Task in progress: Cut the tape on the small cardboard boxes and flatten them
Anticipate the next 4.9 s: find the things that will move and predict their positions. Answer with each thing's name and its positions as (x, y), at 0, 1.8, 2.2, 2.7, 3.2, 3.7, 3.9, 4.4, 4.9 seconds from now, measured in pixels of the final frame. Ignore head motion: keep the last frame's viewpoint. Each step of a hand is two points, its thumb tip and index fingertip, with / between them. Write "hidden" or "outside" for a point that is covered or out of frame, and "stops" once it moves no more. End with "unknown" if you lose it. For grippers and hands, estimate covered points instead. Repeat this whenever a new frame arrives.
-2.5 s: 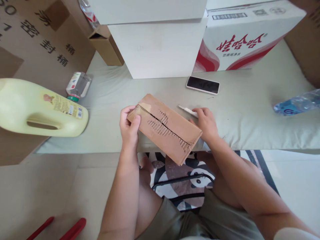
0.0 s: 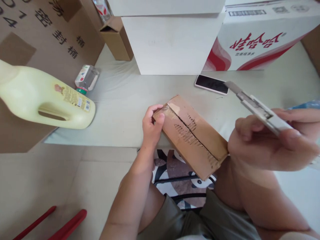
small brown cardboard box: (191, 137) (172, 118) (182, 107) (192, 100) (198, 100) (193, 102) (187, 106) (179, 106) (184, 104)
left hand: (163, 113)/(163, 108) (127, 106)/(130, 113) (132, 103)/(136, 105) (155, 115)/(154, 102) (171, 129)/(161, 101) (168, 125)/(157, 99) (166, 119)/(154, 102) (164, 117)/(153, 104) (164, 113)/(159, 101)
right hand: (270, 124)/(273, 129) (196, 129)/(207, 111) (199, 121)/(201, 104) (204, 114)/(203, 117) (209, 109)/(209, 111) (198, 120)/(204, 110) (196, 120)/(204, 109) (193, 123)/(205, 108) (194, 121)/(221, 98)

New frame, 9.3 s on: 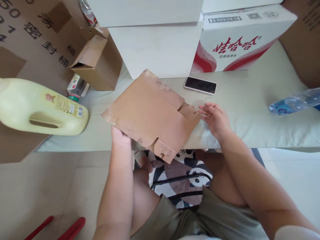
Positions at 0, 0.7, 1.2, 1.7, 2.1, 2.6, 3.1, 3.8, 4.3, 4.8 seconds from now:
small brown cardboard box: (150, 115) (150, 114) (283, 85) outside (265, 46) stops
small brown cardboard box: (98, 63) (98, 63) (98, 63) (98, 63) (98, 63) (98, 63) (95, 82) (133, 133) (134, 124) (144, 100)
left hand: (117, 110)/(124, 105) (122, 110)/(127, 100) (117, 112)/(135, 106) (127, 110)/(141, 110) (120, 113)/(131, 113) (87, 124)/(89, 124) (78, 128)/(85, 129) (125, 116)/(127, 110) (99, 116)/(107, 110) (123, 115)/(137, 117)
right hand: (207, 106)/(207, 106) (195, 123)/(199, 124) (295, 113)/(306, 120) outside (276, 65)/(285, 58) (116, 102)/(109, 91) (106, 96)/(104, 79) (168, 149)/(162, 132) (166, 139)/(158, 133) (168, 139)/(162, 119)

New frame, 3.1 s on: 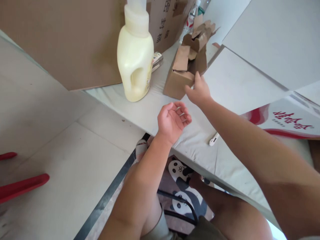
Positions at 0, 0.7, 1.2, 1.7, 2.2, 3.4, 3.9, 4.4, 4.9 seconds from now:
white utility knife: (214, 139) (214, 139) (214, 139) hidden hidden (253, 145) (251, 166) (249, 164) (315, 189)
small brown cardboard box: (184, 72) (217, 139) (203, 128) (218, 113) (223, 127) (205, 128) (211, 128) stops
left hand: (173, 102)/(179, 107) (214, 119)/(213, 114) (191, 104)/(197, 103) (187, 111)/(194, 120) (205, 132)/(197, 136) (207, 118)/(204, 111) (209, 119)/(208, 111) (207, 119)/(208, 110) (205, 119)/(207, 109)
right hand: (183, 87)/(190, 74) (239, 169)/(241, 152) (225, 157)/(212, 146) (236, 160)/(239, 140) (244, 160)/(248, 144) (252, 159)/(250, 151) (256, 180)/(252, 164) (258, 177)/(246, 159) (319, 198)/(315, 175)

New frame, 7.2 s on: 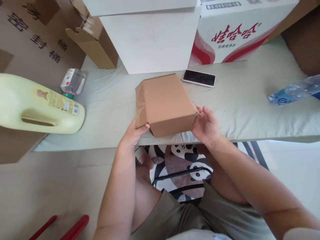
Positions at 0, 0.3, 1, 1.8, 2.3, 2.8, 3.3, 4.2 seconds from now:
small brown cardboard box: (166, 105) (163, 104) (163, 99) (158, 96) (158, 96) (154, 99) (159, 98) (167, 106)
left hand: (147, 125)/(150, 114) (142, 119)/(147, 112) (152, 126)/(144, 107) (144, 114)/(139, 113) (142, 113)/(139, 112) (129, 110)/(133, 114) (138, 111)/(141, 117) (137, 115)/(137, 110)
right hand: (201, 106)/(191, 106) (182, 129)/(178, 113) (184, 117)/(187, 107) (190, 111)/(194, 115) (190, 112)/(191, 116) (188, 114)/(190, 107) (188, 113)/(186, 106) (200, 106)/(200, 107)

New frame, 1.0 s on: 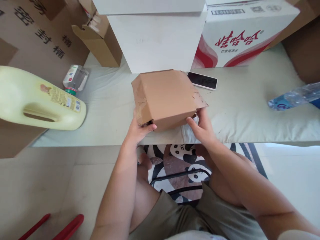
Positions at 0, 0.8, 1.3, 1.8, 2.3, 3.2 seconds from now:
small brown cardboard box: (166, 99) (162, 96) (162, 96) (158, 98) (162, 98) (170, 106)
left hand: (155, 125)/(147, 107) (147, 113)/(142, 112) (145, 112)/(141, 111) (133, 108)/(136, 112) (141, 110)/(143, 116) (140, 114)/(139, 109)
right hand: (187, 117)/(190, 108) (193, 112)/(196, 116) (193, 113)/(194, 117) (191, 115)/(193, 108) (191, 114)/(189, 107) (203, 108)/(203, 108)

